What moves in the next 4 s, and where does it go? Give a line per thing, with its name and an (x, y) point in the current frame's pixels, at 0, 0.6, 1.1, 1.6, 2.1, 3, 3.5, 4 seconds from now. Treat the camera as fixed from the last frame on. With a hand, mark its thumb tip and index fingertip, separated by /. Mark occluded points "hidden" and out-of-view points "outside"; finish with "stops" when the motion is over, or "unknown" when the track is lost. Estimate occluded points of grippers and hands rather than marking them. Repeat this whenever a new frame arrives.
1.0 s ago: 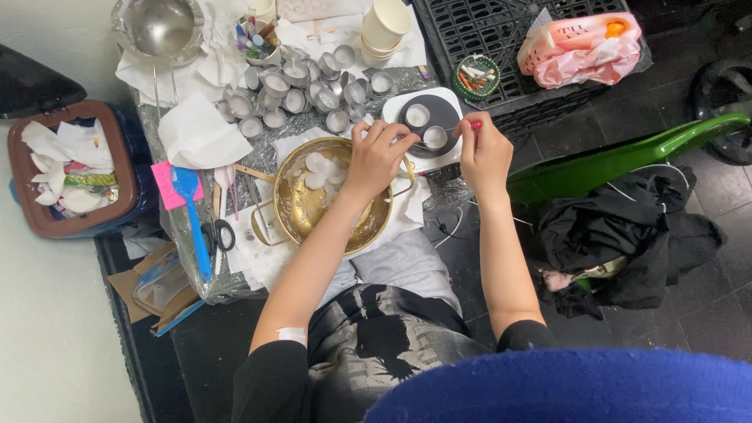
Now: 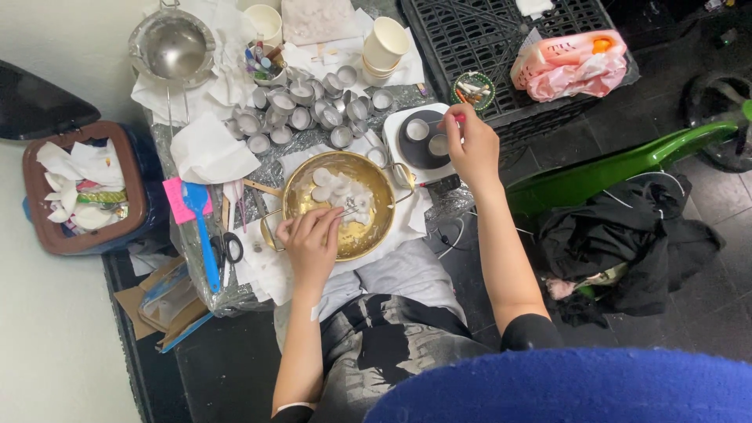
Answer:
pink-handled thin tool: (456, 119) (453, 118) (449, 114) (449, 113) (451, 115) (438, 113) (443, 118) (450, 116)
right hand: (450, 114)/(449, 115) (446, 116)/(447, 118) (443, 110)/(443, 113) (442, 110)/(441, 114) (444, 110)/(444, 114) (431, 113)/(433, 115) (435, 116)/(438, 119) (444, 112)/(445, 118)

